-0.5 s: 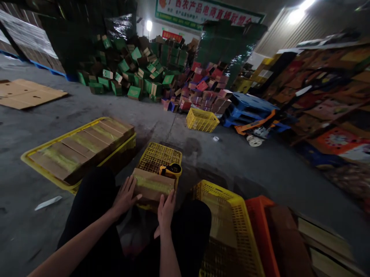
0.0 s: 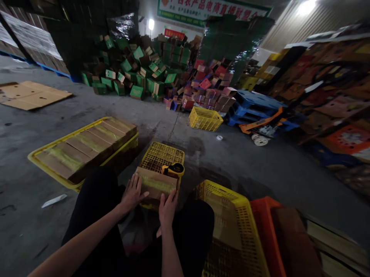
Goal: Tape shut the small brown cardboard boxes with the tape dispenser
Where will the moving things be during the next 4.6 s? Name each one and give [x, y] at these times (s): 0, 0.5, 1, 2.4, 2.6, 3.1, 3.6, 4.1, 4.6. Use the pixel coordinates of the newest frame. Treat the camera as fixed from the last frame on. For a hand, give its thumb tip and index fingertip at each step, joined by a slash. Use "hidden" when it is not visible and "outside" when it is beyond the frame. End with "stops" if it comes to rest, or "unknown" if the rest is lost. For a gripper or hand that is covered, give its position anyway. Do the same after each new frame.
left hand: [148, 191]/[141, 177] [156, 193]/[148, 177] [158, 195]/[162, 185] [141, 189]/[140, 177] [142, 189]/[141, 178] [142, 188]/[142, 177] [141, 188]/[142, 177] [142, 188]/[142, 178] [151, 195]/[151, 181]
right hand: [164, 194]/[174, 189] [164, 194]/[173, 188] [164, 194]/[173, 188] [164, 195]/[170, 187] [161, 195]/[168, 187] [145, 194]/[147, 183] [158, 191]/[163, 182] [163, 192]/[170, 184] [163, 192]/[170, 184]

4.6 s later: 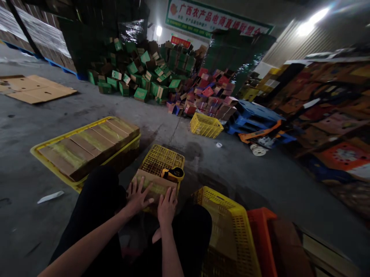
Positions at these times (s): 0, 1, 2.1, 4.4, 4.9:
small brown cardboard box: [154, 189] [153, 190] [153, 190] [166, 191] [166, 192]
left hand: [151, 197]/[152, 184] [143, 196]/[144, 184] [137, 186]/[135, 180] [173, 206]/[178, 192] [161, 194]/[166, 183]

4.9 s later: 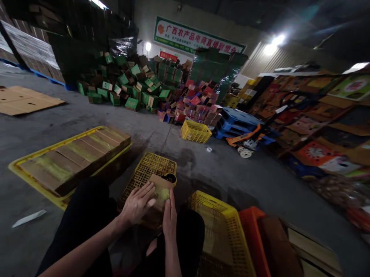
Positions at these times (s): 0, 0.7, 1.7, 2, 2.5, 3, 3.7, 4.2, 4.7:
small brown cardboard box: [157, 198] [156, 198] [156, 198] [155, 197] [154, 197] [154, 197] [154, 196] [164, 204] [155, 201]
left hand: [152, 199]/[156, 188] [155, 208]/[155, 187] [152, 200]/[152, 183] [151, 198]/[153, 183] [148, 200]/[151, 184] [149, 192]/[150, 180] [140, 185]/[151, 192] unknown
right hand: [169, 200]/[172, 189] [162, 198]/[168, 187] [158, 199]/[161, 189] [155, 197]/[159, 187] [150, 200]/[154, 188] [150, 198]/[154, 186] [150, 200]/[154, 188] [174, 207]/[178, 195] [176, 202]/[180, 192]

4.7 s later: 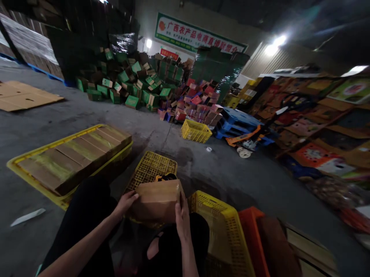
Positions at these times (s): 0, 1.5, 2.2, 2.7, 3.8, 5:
small brown cardboard box: [157, 201] [150, 196] stops
right hand: [179, 203]/[182, 192] [156, 203]/[164, 194] [156, 205]/[164, 195] [155, 204]/[164, 195] [156, 205]/[159, 194] [154, 206]/[158, 195]

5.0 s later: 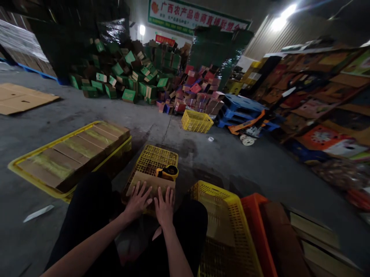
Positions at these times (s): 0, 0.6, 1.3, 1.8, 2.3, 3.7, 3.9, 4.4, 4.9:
left hand: [150, 199]/[152, 188] [151, 202]/[156, 192] [143, 196]/[148, 187] [136, 188]/[133, 179] [130, 180]/[136, 179] [148, 195]/[145, 182] [156, 199]/[155, 186] [165, 204]/[170, 194] [155, 201]/[158, 189]
right hand: [155, 199]/[159, 188] [156, 198]/[159, 188] [156, 199]/[159, 188] [152, 199]/[159, 187] [132, 192]/[136, 180] [169, 192]/[175, 187] [172, 193]/[174, 187] stops

